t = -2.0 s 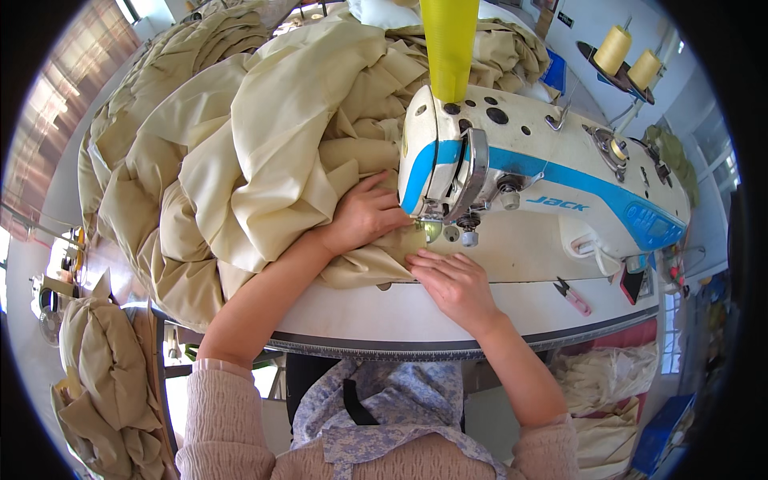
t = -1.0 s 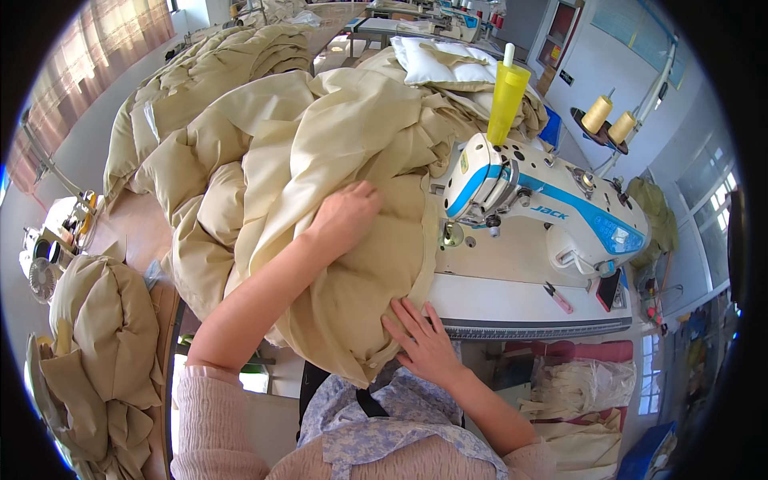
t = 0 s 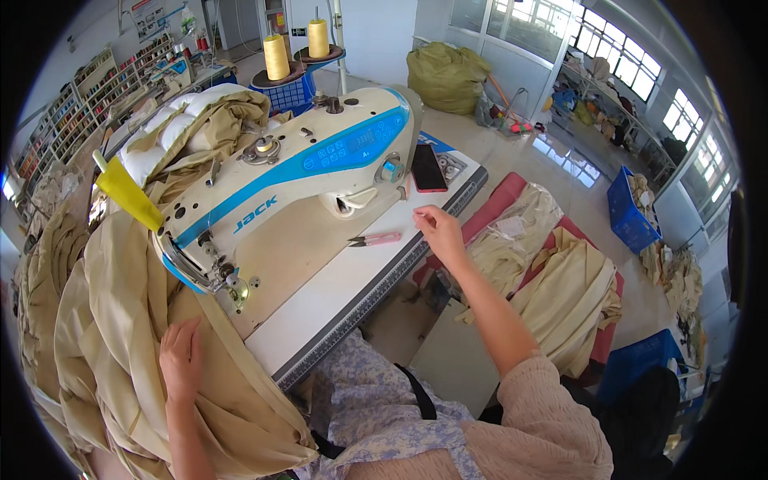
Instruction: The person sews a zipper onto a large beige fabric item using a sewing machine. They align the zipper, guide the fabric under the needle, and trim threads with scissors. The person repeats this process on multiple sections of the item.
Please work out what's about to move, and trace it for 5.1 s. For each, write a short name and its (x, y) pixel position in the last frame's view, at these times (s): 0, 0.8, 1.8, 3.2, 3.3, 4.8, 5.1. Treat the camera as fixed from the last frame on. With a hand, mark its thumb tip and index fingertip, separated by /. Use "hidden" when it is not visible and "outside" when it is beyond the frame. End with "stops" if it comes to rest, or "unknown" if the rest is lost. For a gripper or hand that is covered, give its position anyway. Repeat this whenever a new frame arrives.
beige padded jacket: (144, 342) (157, 379) (156, 380) (159, 380) (159, 380) (147, 387) (141, 379)
beige zipper tape: (246, 360) (250, 346) (243, 338) (246, 346) (246, 347) (237, 374) (233, 366)
left hand: (194, 333)/(196, 322) (269, 387)/(257, 367) (270, 380)/(235, 345) (259, 389)/(249, 371) (260, 389)/(249, 371) (153, 358)/(148, 350) (205, 311)/(203, 306)
right hand: (415, 219)/(416, 215) (438, 186)/(439, 192) (252, 350)/(256, 351) (242, 343)/(245, 346) (241, 343)/(245, 346) (298, 460)/(281, 460) (301, 468)/(286, 465)

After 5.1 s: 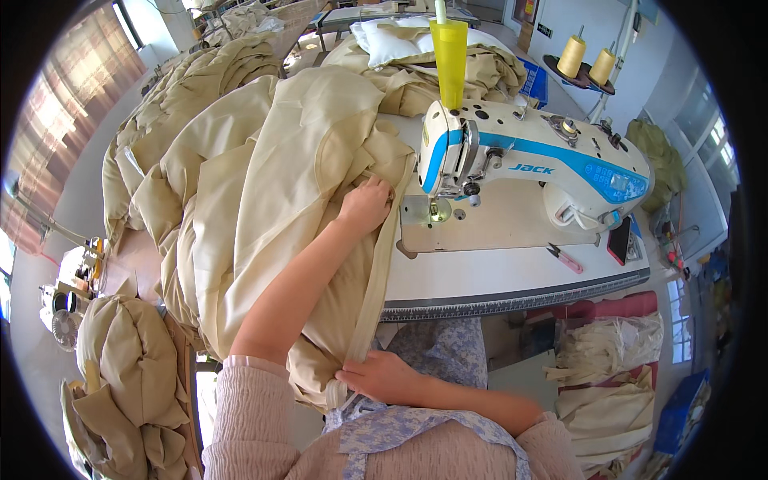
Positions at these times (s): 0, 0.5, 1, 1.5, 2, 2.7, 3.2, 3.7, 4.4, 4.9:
beige padded jacket: (276, 210) (288, 218) (282, 227) (283, 230) (283, 232) (287, 234) (287, 226) (277, 215) stops
thin marking pen: hidden hidden (459, 299) (420, 278) (439, 268) (415, 261) (442, 247) (430, 240) (399, 220) (421, 212)
beige zipper tape: (379, 264) (392, 274) (396, 264) (393, 261) (395, 263) (396, 249) (398, 252) (376, 260) (379, 263) (381, 257)
left hand: (385, 202)/(385, 196) (395, 222)/(401, 204) (385, 296)/(396, 247) (376, 289)/(381, 244) (380, 293)/(388, 265) (383, 296)/(391, 247) (383, 274)/(392, 240) (368, 272)/(377, 245) (372, 274)/(379, 247) (373, 258)/(378, 237)
right hand: (353, 388)/(345, 377) (366, 387)/(357, 376) (442, 285)/(428, 304) (403, 273)/(399, 260) (421, 262)/(413, 264) (390, 262)/(395, 267) (438, 239)/(423, 246) (419, 235)/(410, 239) (383, 222)/(384, 225) (403, 210)/(398, 211)

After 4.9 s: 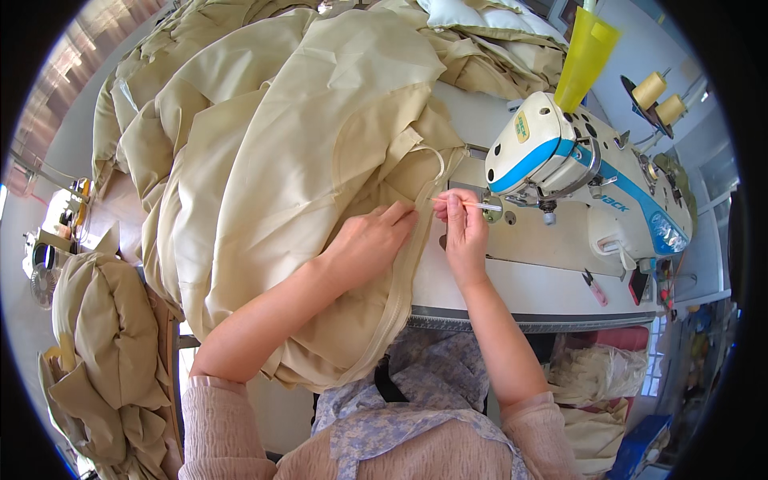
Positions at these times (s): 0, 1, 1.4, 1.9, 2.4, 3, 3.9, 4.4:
beige padded jacket: (288, 174) (291, 172) (289, 173) (292, 175) (300, 158) (316, 144) (288, 173) (293, 169)
thin marking pen: (468, 204) (451, 196) (448, 196) (450, 198) (451, 203) (625, 279) hidden hidden
beige zipper tape: (410, 246) (410, 248) (409, 251) (412, 253) (412, 250) (414, 242) (417, 234) (425, 237)
left hand: (400, 245)/(410, 222) (399, 241)/(415, 216) (399, 242)/(415, 216) (398, 244)/(416, 217) (399, 237)/(413, 218) (386, 225)/(404, 213) (431, 179)/(442, 162) (444, 181)/(447, 172)
right hand: (449, 197)/(440, 197) (432, 193)/(430, 194) (430, 195)/(428, 196) (430, 195)/(428, 197) (431, 198)/(426, 197) (619, 269)/(608, 275) (538, 285)/(532, 284) (452, 237)/(451, 220)

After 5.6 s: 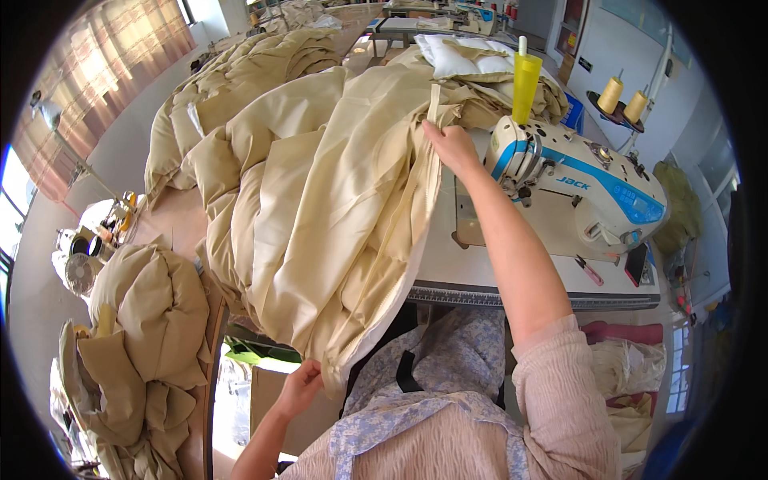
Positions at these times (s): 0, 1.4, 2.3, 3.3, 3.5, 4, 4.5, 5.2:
beige padded jacket: (318, 210) (309, 232) (343, 202) (328, 235) (330, 233) (326, 234) (331, 234) (322, 204)
beige zipper tape: (402, 228) (421, 226) (428, 230) (417, 245) (416, 248) (417, 252) (412, 349) (405, 301)
left hand: (322, 372)/(323, 370) (331, 288)/(338, 288) (357, 314)/(359, 312) (364, 318)/(361, 326) (365, 323)/(362, 326) (373, 327)/(372, 324) (407, 366)/(399, 363) (313, 296)/(317, 284)
right hand: (418, 134)/(436, 151) (356, 299)/(362, 299) (351, 300)/(365, 302) (369, 299)/(368, 299) (374, 309)/(359, 307) (373, 301)/(366, 293) (365, 278)/(371, 284) (355, 386)/(355, 377)

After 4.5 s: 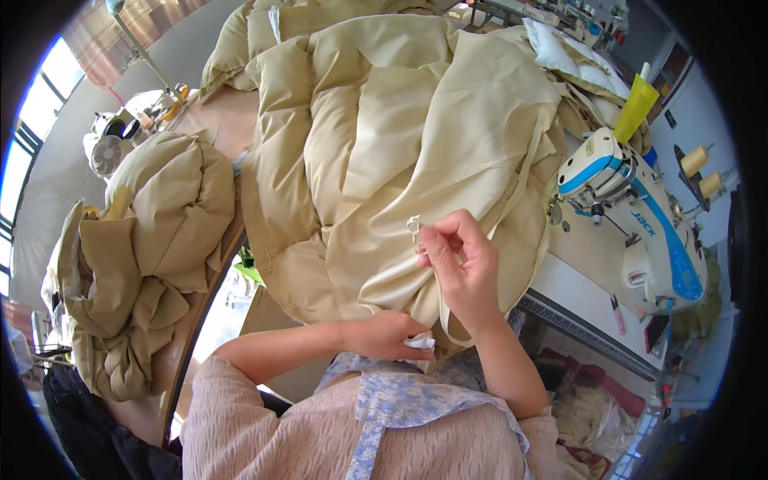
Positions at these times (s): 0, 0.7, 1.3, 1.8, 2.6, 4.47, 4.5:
beige padded jacket: (396, 174) (394, 141) (374, 172) (283, 133) (282, 140) (384, 169) (390, 169)
beige zipper tape: (449, 326) (447, 271) (454, 311) (365, 301) (468, 284) hidden hidden
left hand: (427, 340)/(419, 334) (353, 232)/(359, 222) (262, 203)/(261, 174) (171, 10)/(162, 4) (403, 112)/(399, 109) (529, 171)/(523, 165) (532, 176)/(525, 167)
right hand: (427, 232)/(431, 240) (365, 342)/(369, 332) (470, 168)/(485, 161) (351, 306)/(347, 294) (494, 232)/(485, 225) (446, 319)/(440, 323) (445, 323)/(438, 322)

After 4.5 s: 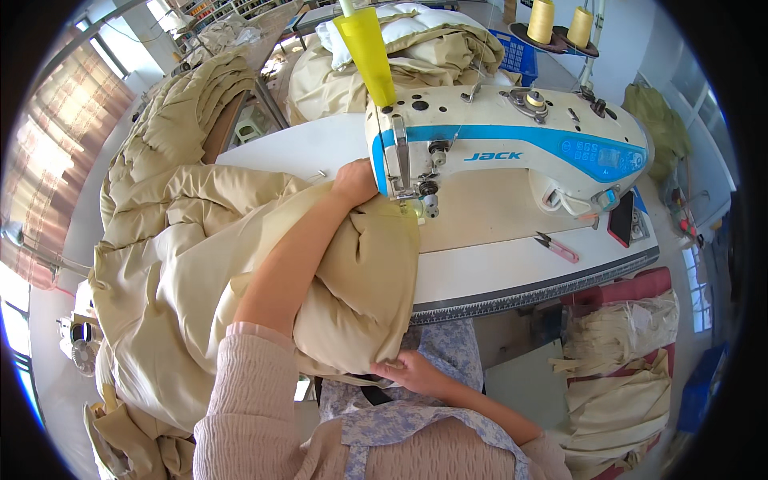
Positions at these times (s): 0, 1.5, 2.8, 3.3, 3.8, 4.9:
beige padded jacket: (246, 276) (252, 299) (258, 308) (258, 308) (258, 308) (269, 284)
beige zipper tape: hidden (411, 380) (398, 349) (380, 327) (403, 306) (412, 291)
left hand: (386, 179)/(379, 174) (366, 301)/(377, 273) (394, 338)/(393, 330) (365, 244)/(361, 247) (398, 220)/(395, 222) (408, 217)/(404, 215)
right hand: (372, 369)/(375, 366) (427, 362)/(431, 354) (395, 352)/(403, 339) (389, 400)/(386, 379) (396, 372)/(384, 374) (409, 349)/(407, 350)

